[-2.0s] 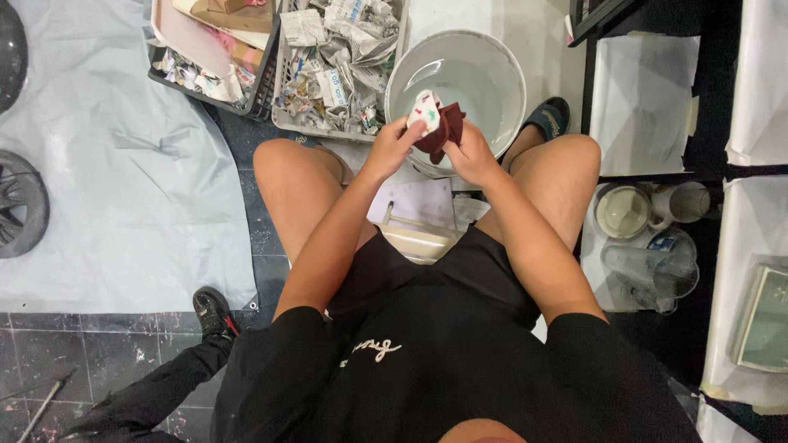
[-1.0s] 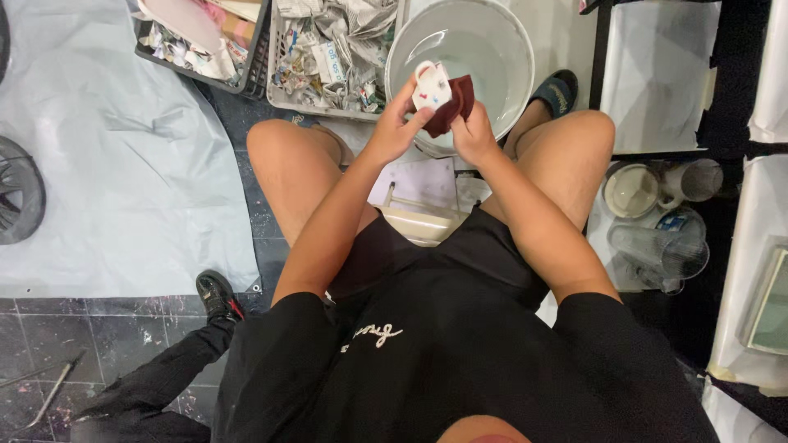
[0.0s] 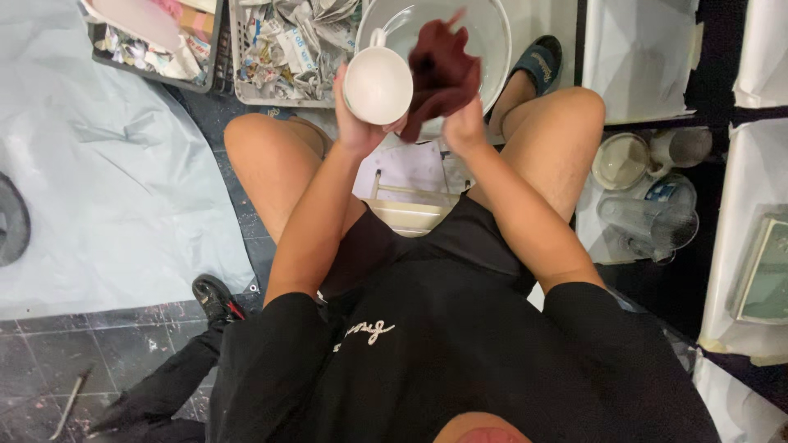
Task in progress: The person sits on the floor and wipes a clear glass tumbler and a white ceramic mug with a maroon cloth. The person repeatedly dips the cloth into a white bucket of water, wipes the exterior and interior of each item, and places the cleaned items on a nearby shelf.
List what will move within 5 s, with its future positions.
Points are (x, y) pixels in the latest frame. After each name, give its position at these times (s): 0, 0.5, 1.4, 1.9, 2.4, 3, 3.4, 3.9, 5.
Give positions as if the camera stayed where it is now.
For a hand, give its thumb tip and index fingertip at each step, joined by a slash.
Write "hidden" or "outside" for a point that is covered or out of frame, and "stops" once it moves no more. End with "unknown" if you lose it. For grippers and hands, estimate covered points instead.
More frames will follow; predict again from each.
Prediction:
white patterned ceramic mug: (377, 85) (546, 100) outside hidden hidden hidden hidden hidden hidden
maroon cloth: (441, 76) (549, 105) (714, 234) (744, 250) (751, 273) (721, 263) (653, 254) (543, 158) (456, 106)
small white saucer: hidden hidden outside outside outside outside hidden (484, 90) hidden
left hand: (341, 66)/(400, 73) (522, 146)/(532, 58) outside outside outside outside (774, 195)/outside (477, 60)/(473, 59) (462, 123)/(472, 103)
right hand: (444, 97)/(433, 85) (547, 125)/(540, 102) (767, 245)/(719, 183) (775, 266)/(745, 205) outside/(770, 230) (785, 267)/(770, 213) (720, 240)/(679, 201) (598, 137)/(555, 112) (508, 162)/(487, 89)

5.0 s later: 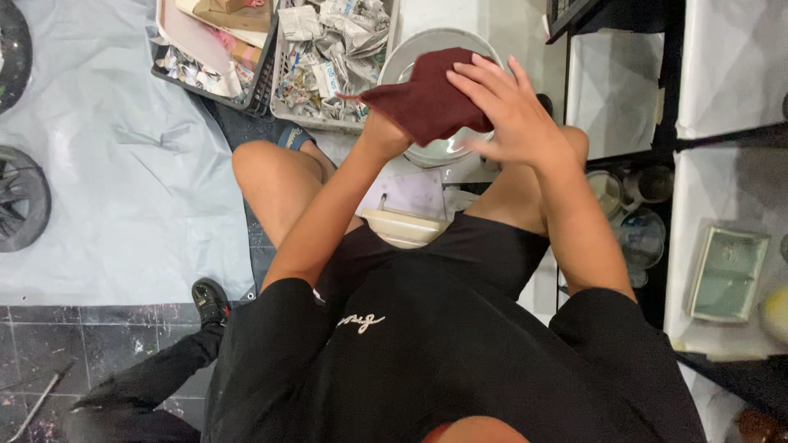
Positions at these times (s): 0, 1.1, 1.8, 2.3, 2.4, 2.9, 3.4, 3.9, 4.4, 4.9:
maroon cloth: (431, 98) (444, 116) (441, 103) (447, 92) (445, 90) (432, 92) (463, 106) (456, 122) (467, 115) (455, 102)
left hand: (434, 122)/(443, 103) (442, 89)/(435, 77) (419, 72)/(413, 66) (415, 69)/(408, 66) (404, 60)/(397, 60) (417, 70)/(416, 60) (441, 75)/(453, 85) (431, 71)/(436, 73) (454, 103)/(437, 100) (438, 93)/(431, 88)
right hand: (466, 146)/(454, 76) (453, 122)/(453, 110) (483, 109)/(488, 104) (494, 90)/(480, 74) (503, 88)/(481, 77) (478, 103)/(446, 97) (487, 100)/(471, 83) (478, 113)/(464, 103) (483, 113)/(477, 105) (485, 125)/(479, 101)

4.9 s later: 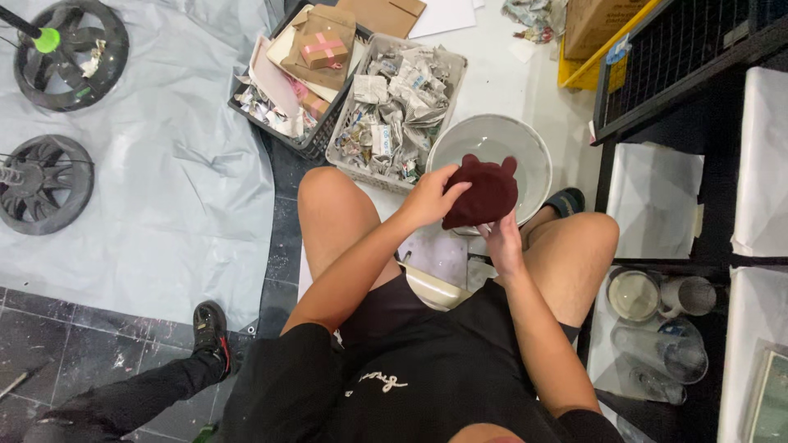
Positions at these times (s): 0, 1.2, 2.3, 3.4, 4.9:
maroon cloth: (483, 193) (489, 205) (482, 215) (486, 238) (481, 207)
left hand: (470, 186)/(464, 180) (478, 197)/(473, 187) (469, 213)/(456, 207) (479, 229)/(477, 216) (476, 197)/(476, 181)
right hand: (508, 218)/(504, 194) (497, 212)/(500, 200) (484, 210)/(497, 197) (489, 222)/(496, 215) (493, 206)/(497, 199)

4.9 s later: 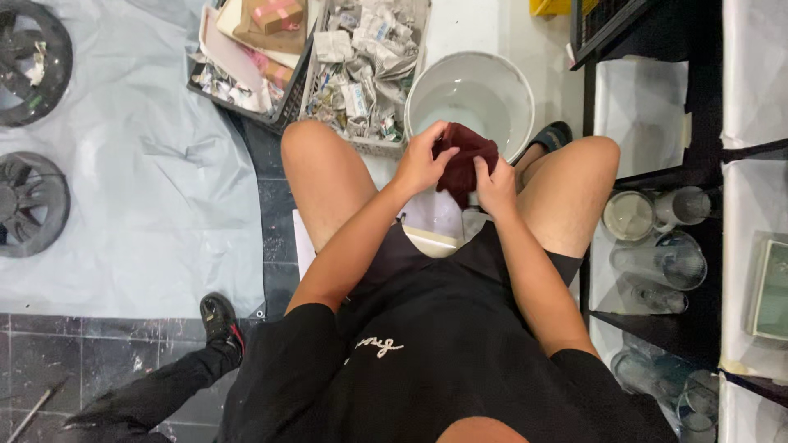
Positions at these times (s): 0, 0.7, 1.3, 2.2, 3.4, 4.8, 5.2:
maroon cloth: (464, 160) (477, 147) (461, 154) (456, 169) (459, 153) (453, 143) (458, 152)
left hand: (456, 148)/(453, 132) (458, 152)/(455, 135) (450, 142)/(445, 130) (454, 153)/(447, 147) (452, 140)/(441, 134) (435, 127)/(437, 125) (440, 131)/(441, 126)

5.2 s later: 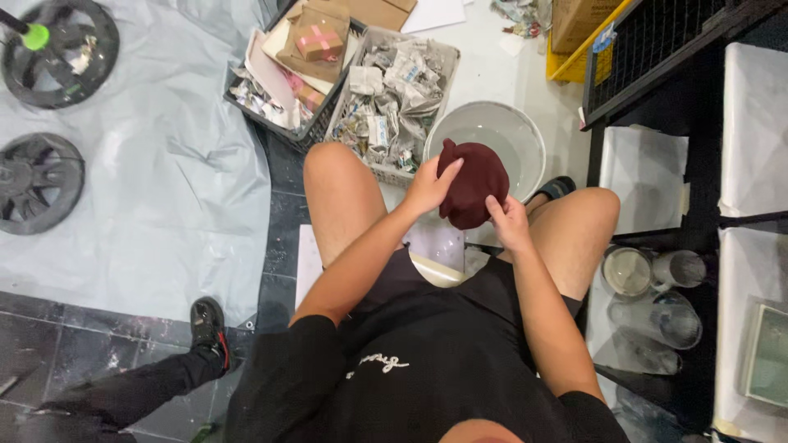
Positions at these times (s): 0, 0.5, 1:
left hand: (460, 163)/(460, 159) (470, 187)/(470, 166) (469, 186)/(459, 170)

